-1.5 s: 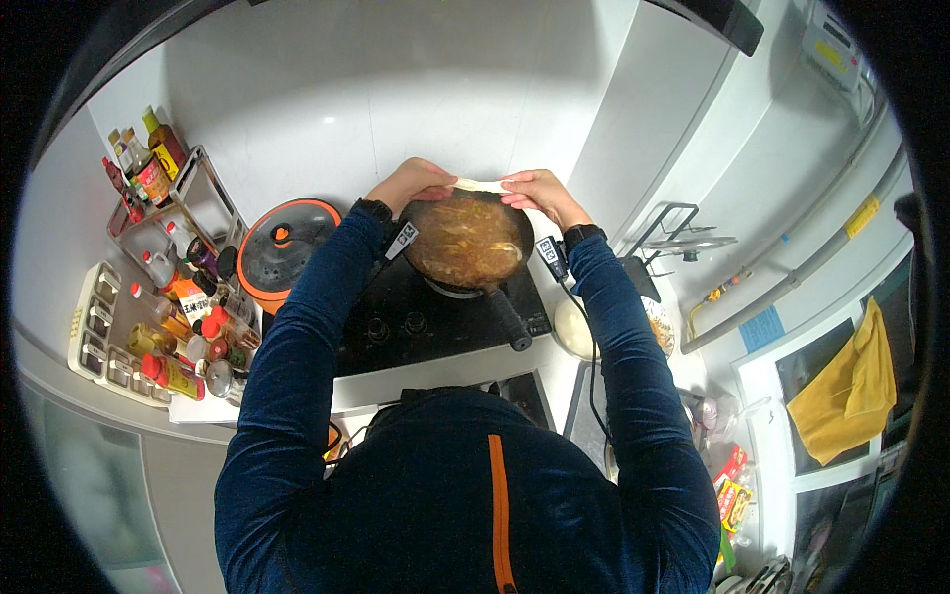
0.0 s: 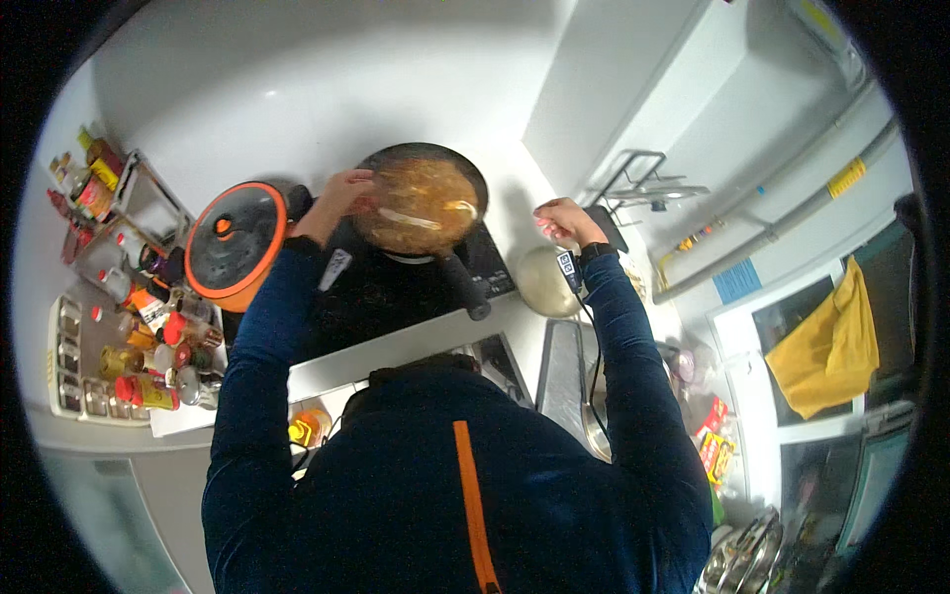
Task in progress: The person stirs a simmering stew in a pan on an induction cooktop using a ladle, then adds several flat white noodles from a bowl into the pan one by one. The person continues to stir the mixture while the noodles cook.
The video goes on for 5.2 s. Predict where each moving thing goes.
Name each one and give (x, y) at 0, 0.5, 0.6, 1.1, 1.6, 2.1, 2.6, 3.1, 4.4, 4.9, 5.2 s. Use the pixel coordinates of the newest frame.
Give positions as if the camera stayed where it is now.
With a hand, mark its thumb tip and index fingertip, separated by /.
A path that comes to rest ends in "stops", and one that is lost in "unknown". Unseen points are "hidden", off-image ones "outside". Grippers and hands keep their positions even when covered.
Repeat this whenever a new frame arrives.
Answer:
flat white noodle: hidden hidden hidden (564, 281) (463, 178) (435, 179) (428, 171) (422, 174) (423, 179) (421, 170) (427, 180)
left hand: (371, 183)/(372, 175) (375, 200)/(383, 198) (371, 207)/(381, 205) (386, 213)/(394, 210) (440, 184)/(448, 181) (423, 179)/(433, 170) (420, 163)/(425, 169) (420, 169)/(423, 170) (411, 161)/(419, 160) (412, 147)/(415, 157) (423, 177)/(409, 182)
right hand: (539, 213)/(536, 213) (546, 288)/(551, 278) (548, 289)/(556, 279) (559, 270)/(560, 272) (473, 182)/(466, 169) (433, 164)/(430, 166) (433, 161)/(429, 165) (425, 167)/(425, 171) (433, 176)/(421, 174) (424, 170)/(424, 177) (411, 173)/(424, 174)

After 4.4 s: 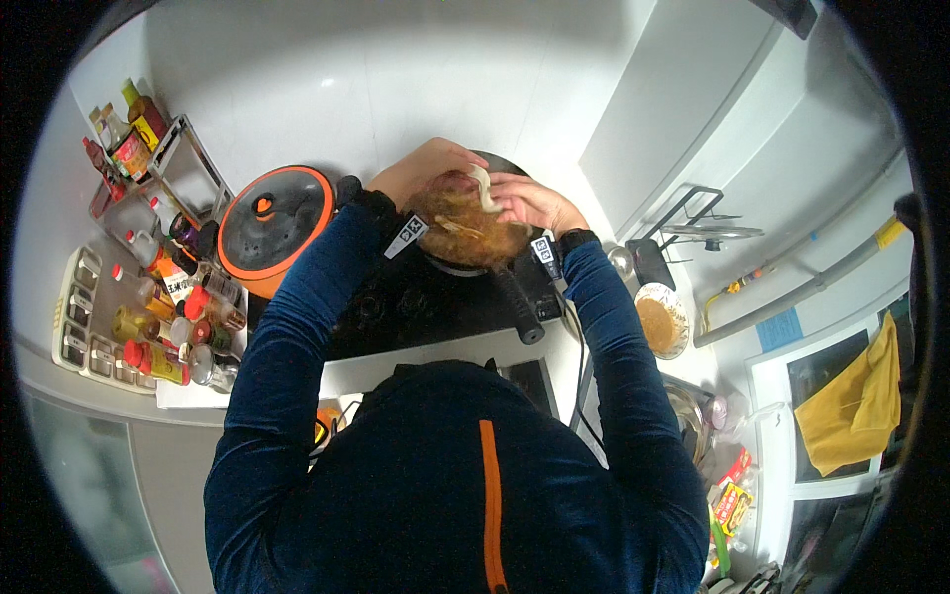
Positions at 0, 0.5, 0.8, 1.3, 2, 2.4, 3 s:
flat white noodle: (484, 187) (483, 177) (488, 189) (488, 183) (476, 192) (476, 213) (472, 219)
left hand: (474, 166)/(483, 166) (479, 151)/(479, 162) (485, 185)/(469, 189) (475, 175)/(466, 180) (446, 189)/(444, 187) (436, 205)/(432, 206) (426, 181)/(421, 195)
right hand: (495, 185)/(481, 182) (486, 178)/(485, 185) (472, 180)/(485, 182) (482, 180)/(491, 184) (506, 197)/(506, 197) (513, 218)/(521, 219) (532, 208)/(544, 215)

